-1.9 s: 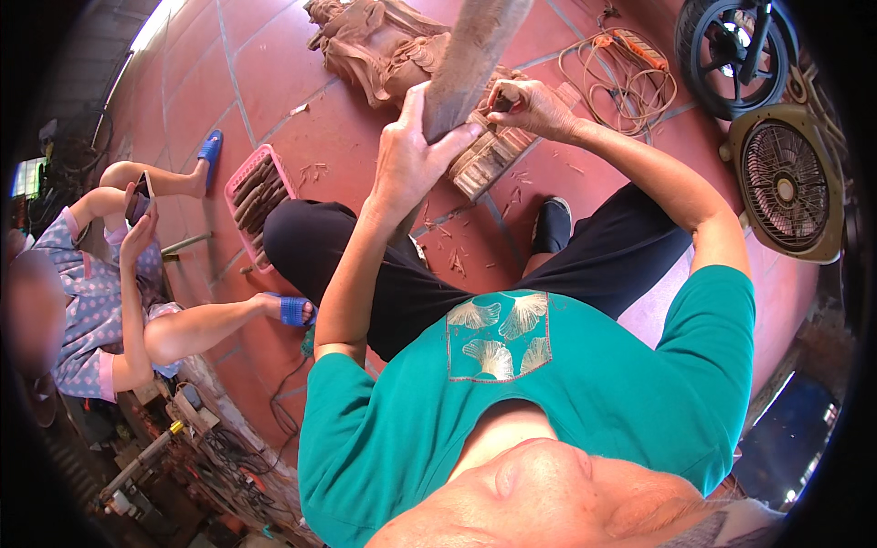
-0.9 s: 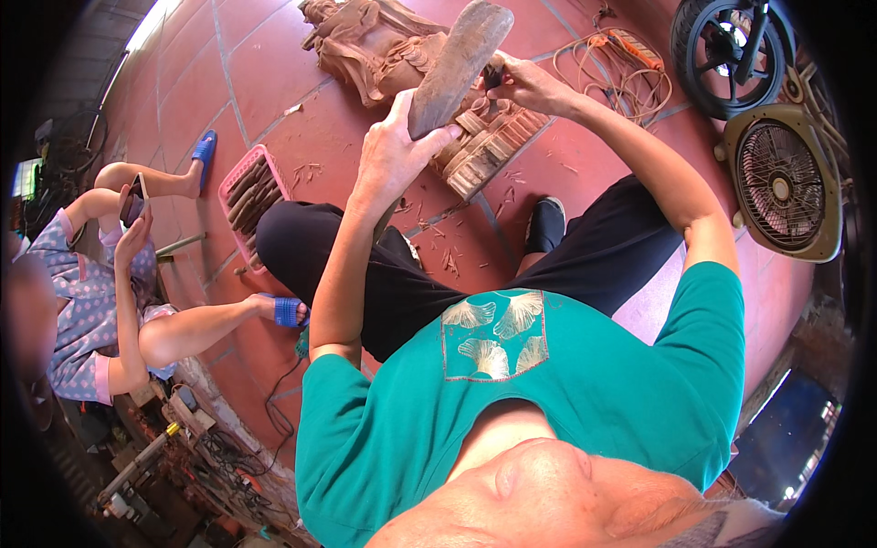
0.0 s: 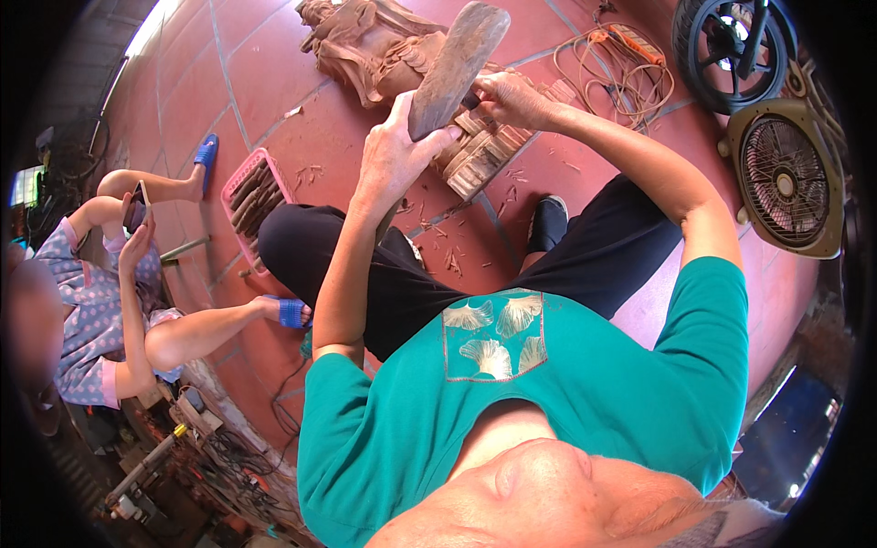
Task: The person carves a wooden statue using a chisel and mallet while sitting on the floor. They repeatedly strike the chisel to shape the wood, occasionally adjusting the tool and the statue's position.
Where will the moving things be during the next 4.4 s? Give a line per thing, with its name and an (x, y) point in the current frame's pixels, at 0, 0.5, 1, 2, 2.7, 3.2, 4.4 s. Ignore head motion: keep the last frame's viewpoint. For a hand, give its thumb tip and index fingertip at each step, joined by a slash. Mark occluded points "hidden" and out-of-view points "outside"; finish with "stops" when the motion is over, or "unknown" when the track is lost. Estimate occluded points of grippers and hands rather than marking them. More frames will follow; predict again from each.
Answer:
dark-handled carving chisel: (471, 100) (481, 83) (476, 88) (469, 94) (484, 88) stops
right hand: (473, 107)/(464, 90) (479, 91)/(465, 67) (478, 95)/(455, 76) (471, 103)/(448, 77) (490, 85)/(459, 66) (480, 98)/(456, 77) (493, 85)/(462, 69)

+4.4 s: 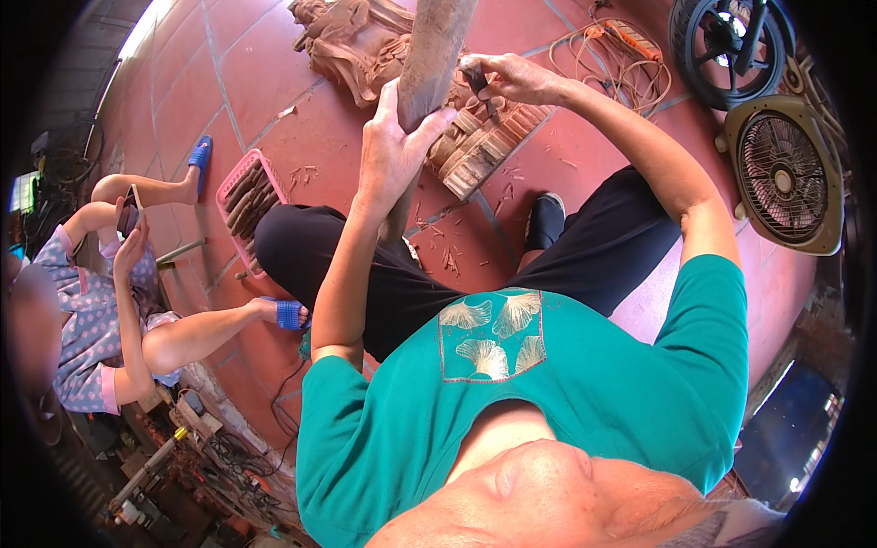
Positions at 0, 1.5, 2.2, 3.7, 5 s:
long wooden mallet: (421, 104) (441, 116) (428, 114) stops
dark-handled carving chisel: (480, 86) (490, 88) (493, 86) (519, 53) (485, 89)
left hand: (452, 114)/(421, 89) (466, 134)/(427, 112) (456, 127)/(423, 101) stops
right hand: (488, 82)/(456, 67) (490, 97)/(470, 71) (493, 87)/(472, 62) (513, 68)/(509, 52) (483, 102)/(468, 78)

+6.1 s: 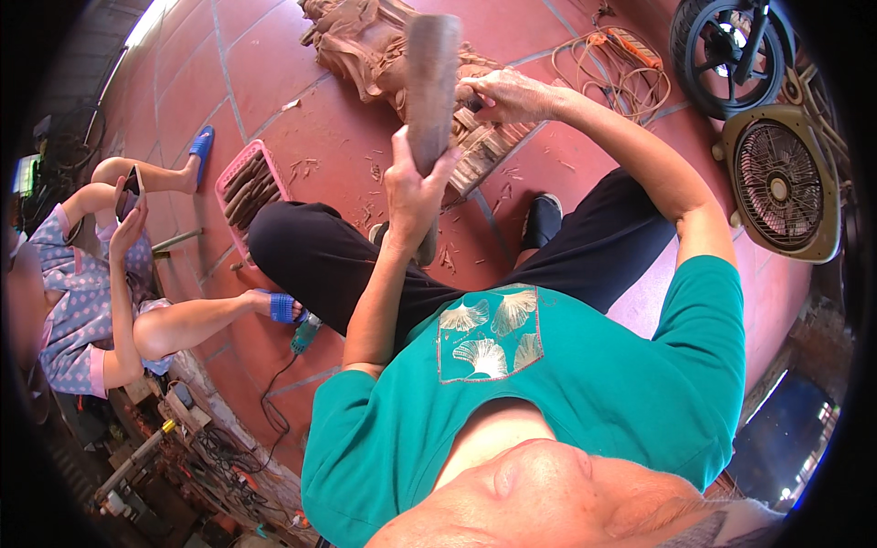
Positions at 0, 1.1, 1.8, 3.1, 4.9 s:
long wooden mallet: (428, 133) (426, 136) (422, 136) (437, 136) (417, 113)
left hand: (453, 148)/(429, 135) (449, 148)/(431, 136) (454, 148)/(436, 140) (462, 147)/(442, 128) (449, 102)/(424, 53)

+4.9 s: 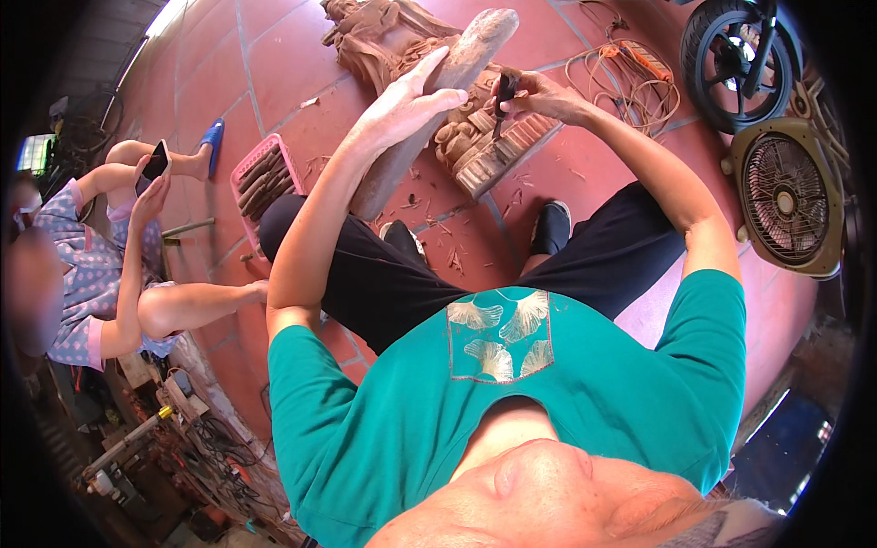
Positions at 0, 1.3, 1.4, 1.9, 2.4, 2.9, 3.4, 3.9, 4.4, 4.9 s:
long wooden mallet: (433, 107) (435, 111) (435, 108) (420, 119) (426, 117) (455, 142) (429, 150) (420, 143) (432, 157) (424, 160)
dark-handled carving chisel: (503, 100) (500, 95) (494, 100) (484, 108) (479, 111) (492, 110) (487, 105) (470, 122) (470, 121) (484, 107)
left hand: (464, 97)/(442, 51) (470, 106)/(447, 56) (466, 104)/(439, 51) (438, 125)/(410, 74) (446, 138)/(392, 83) (470, 164)/(430, 112) (443, 161)/(404, 117) (433, 164)/(388, 118) (448, 176)/(405, 129) (440, 172)/(400, 133)
right hand: (502, 105)/(491, 94) (495, 104)/(487, 92) (489, 106)/(478, 88) (480, 124)/(463, 96) (477, 132)/(465, 107) (483, 128)/(464, 107) (481, 117)/(470, 95) (474, 136)/(456, 115) (475, 135)/(450, 113) (479, 116)/(461, 89)

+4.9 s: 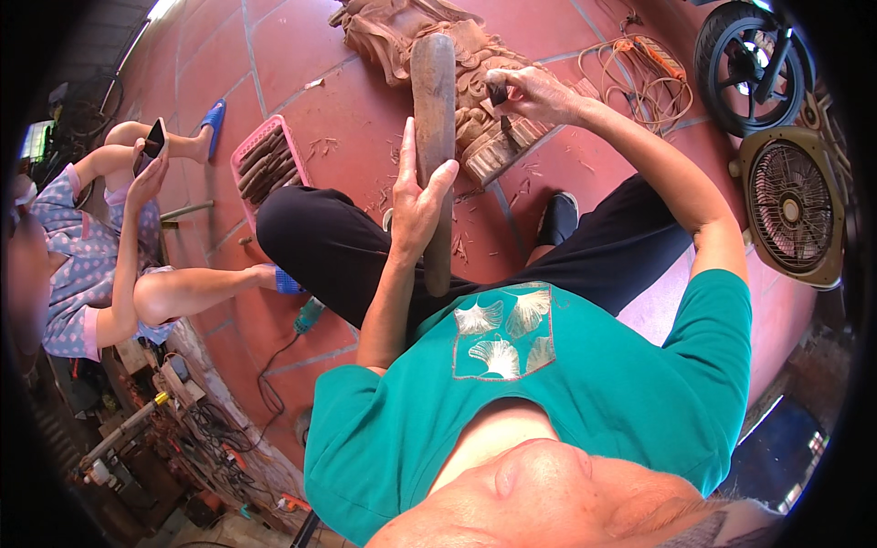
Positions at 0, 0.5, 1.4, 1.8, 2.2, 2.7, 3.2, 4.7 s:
dark-handled carving chisel: (499, 99) (480, 115) (482, 119) (487, 103) (484, 111) (488, 111) (487, 103) (482, 123)
left hand: (452, 164)/(410, 122) (448, 174)/(398, 125) (463, 181)/(413, 132) (443, 176)/(396, 134) (448, 178)/(403, 138) (467, 182)/(422, 124) (454, 178)/(416, 132) (458, 186)/(429, 151)
right hand: (493, 108)/(475, 79) (482, 131)/(471, 106) (478, 140)/(465, 117) (486, 117)/(465, 89) (482, 121)/(465, 94) (482, 129)/(460, 102) (482, 115)/(468, 90) (476, 140)/(454, 116)

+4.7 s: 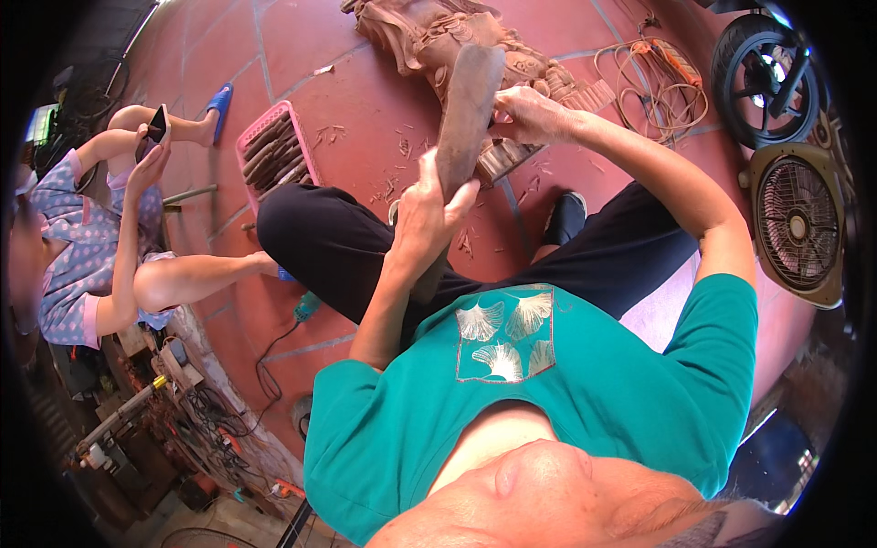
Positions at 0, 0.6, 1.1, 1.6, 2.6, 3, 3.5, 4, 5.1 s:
long wooden mallet: (456, 159) (427, 162) (430, 162) (443, 165) (415, 171) (425, 178) (422, 185) (418, 182) (414, 188)
dark-handled carving chisel: (495, 118) (478, 118) (470, 127) (478, 124) (456, 131) (457, 135) (464, 118) (463, 125) (466, 115)
left hand: (467, 183)/(439, 145) (451, 186)/(440, 165) (459, 190)/(435, 173) (464, 190)/(442, 175) (441, 195)/(427, 183) (450, 202)/(433, 189) (446, 199)/(434, 182) (443, 199)/(424, 181) (434, 195)/(427, 181)
right hand: (487, 136)/(466, 110) (478, 135)/(462, 113) (474, 142)/(457, 120) (474, 141)/(460, 118) (461, 149)/(463, 125) (462, 153)/(460, 131) (464, 136)/(443, 111) (466, 142)/(454, 120) (460, 131)/(446, 104)

